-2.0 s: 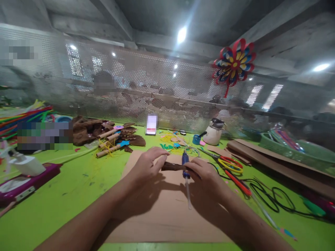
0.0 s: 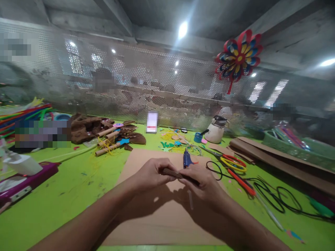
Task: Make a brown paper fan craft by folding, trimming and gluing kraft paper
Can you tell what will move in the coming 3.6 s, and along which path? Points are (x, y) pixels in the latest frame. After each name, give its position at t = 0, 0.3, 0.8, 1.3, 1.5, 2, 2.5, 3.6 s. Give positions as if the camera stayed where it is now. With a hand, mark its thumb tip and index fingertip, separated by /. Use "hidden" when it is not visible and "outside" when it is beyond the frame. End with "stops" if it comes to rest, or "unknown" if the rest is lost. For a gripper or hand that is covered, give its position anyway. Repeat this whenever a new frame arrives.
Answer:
folded brown paper fan: (178, 175) (179, 177) (179, 168) (179, 173) (178, 176) (174, 173) (175, 172) (177, 169)
left hand: (176, 180)/(177, 178) (177, 181)/(178, 179) (173, 168)/(175, 162) (170, 178)/(175, 177) (172, 184)/(177, 186) (183, 177)/(181, 181) (182, 179)/(182, 182) (181, 182)/(185, 184)
right hand: (182, 180)/(177, 178) (184, 181)/(180, 183) (188, 174)/(182, 172) (188, 174)/(183, 168) (187, 175)/(182, 169) (189, 163)/(192, 168) (178, 175)/(181, 182) (188, 166)/(195, 175)

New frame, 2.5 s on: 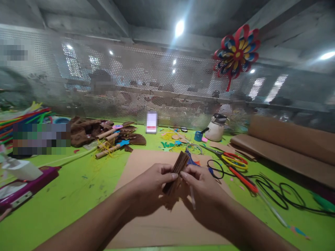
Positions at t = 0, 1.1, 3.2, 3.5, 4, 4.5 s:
folded brown paper fan: (176, 172) (178, 169) (175, 162) (174, 163) (174, 163) (161, 154)
left hand: (183, 179)/(183, 182) (182, 182)/(186, 184) (179, 165)/(182, 164) (177, 165)/(181, 161) (177, 164)/(180, 163) (161, 150)/(163, 149)
right hand: (179, 175)/(183, 182) (189, 166)/(196, 174) (182, 186)/(177, 176) (178, 180)/(176, 183) unknown

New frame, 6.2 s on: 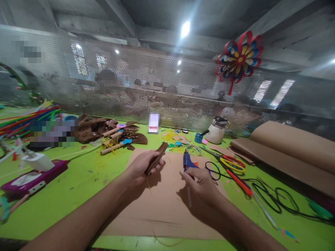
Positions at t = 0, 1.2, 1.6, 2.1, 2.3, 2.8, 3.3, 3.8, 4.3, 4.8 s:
folded brown paper fan: (156, 159) (157, 161) (157, 164) (156, 167) (155, 168) (156, 169) (160, 168) (159, 174) (160, 173) (160, 168)
yellow string: (149, 185) (148, 183) (148, 188) (148, 189) (148, 191) (148, 190) (149, 193) (149, 195) hidden hidden
yellow string: hidden hidden hidden hidden (167, 137) (167, 123) (157, 170) (160, 169) (158, 173) (154, 177)
left hand: (160, 154)/(164, 156) (161, 156)/(162, 159) (160, 159)/(161, 162) (159, 162)/(160, 163) (159, 163)/(159, 164) (160, 161)/(160, 164) (163, 165)/(164, 168) (165, 170)/(165, 172) (164, 170)/(164, 173) (163, 162)/(167, 167)
right hand: (183, 174)/(186, 185) (194, 147)/(194, 155) (176, 139)/(177, 138) unknown

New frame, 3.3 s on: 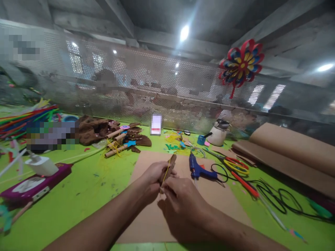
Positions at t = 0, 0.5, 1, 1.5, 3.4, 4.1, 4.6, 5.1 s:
folded brown paper fan: (169, 171) (168, 176) (169, 175) (169, 171) (168, 166) (174, 176) (177, 173) (178, 163)
yellow string: (159, 196) (160, 199) hidden hidden (157, 203) (162, 202) (166, 199) (170, 197)
yellow string: (166, 172) (170, 171) (168, 176) (164, 180) (160, 196) (161, 198) (162, 204) (164, 199)
left hand: (172, 167)/(174, 170) (174, 172)/(174, 175) (173, 172)/(174, 176) (172, 165)/(176, 169) (173, 160)/(178, 162) (181, 166)/(183, 175) (181, 168)/(186, 177) (182, 162)/(186, 166)
right hand: (164, 197)/(164, 199) (173, 174)/(171, 179) (165, 196)/(161, 200) (154, 215)/(156, 222) (178, 244)/(181, 249) (183, 168)/(180, 163) (187, 167)/(184, 162) (186, 165)/(183, 162)

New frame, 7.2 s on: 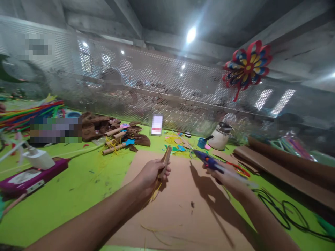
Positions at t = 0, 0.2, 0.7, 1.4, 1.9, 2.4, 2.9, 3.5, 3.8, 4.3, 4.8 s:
folded brown paper fan: (164, 165) (168, 167) (170, 168) (173, 170) (174, 170) (172, 170) (174, 171) stops
blue hot glue gun: (210, 162) (214, 161) (199, 171) (204, 164) (206, 162) (201, 167) (208, 161) (207, 161) (208, 162) stops
yellow string: (157, 193) (160, 197) (162, 197) (164, 197) stops
yellow string: (154, 195) (156, 199) (156, 198) (156, 201) (157, 200) (155, 200) (156, 201) (156, 201) (156, 201) (156, 200) (158, 202)
left hand: (167, 165)/(170, 164) (171, 169)/(174, 167) (173, 173)/(176, 170) (177, 174)/(179, 172) (177, 175)/(179, 174) (176, 173)/(178, 172) (178, 176)/(180, 176) (179, 175)/(180, 176) (178, 176)/(180, 175) (178, 174)/(179, 173) (178, 173)/(182, 172)
right hand: (207, 169)/(203, 167) (215, 162)/(205, 165) (198, 175)/(196, 189) (204, 166)/(200, 178) (205, 164)/(204, 178) (200, 171)/(202, 188) (207, 163)/(208, 180) (205, 164)/(208, 182) (206, 165)/(208, 182) (208, 163)/(206, 178) (210, 163)/(204, 172)

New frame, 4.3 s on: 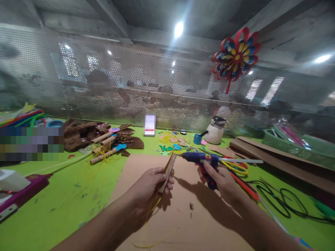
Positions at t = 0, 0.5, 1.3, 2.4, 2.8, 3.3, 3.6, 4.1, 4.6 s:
blue hot glue gun: (204, 160) (205, 161) (200, 167) (205, 161) (205, 161) (206, 161) (200, 170) stops
right hand: (203, 163)/(203, 179) (205, 162)/(200, 172) (201, 168)/(198, 181) (205, 163)/(200, 173) (205, 163)/(201, 175) (204, 164)/(201, 176) (200, 173)/(202, 189) (200, 174)/(205, 189) (201, 173)/(204, 187)

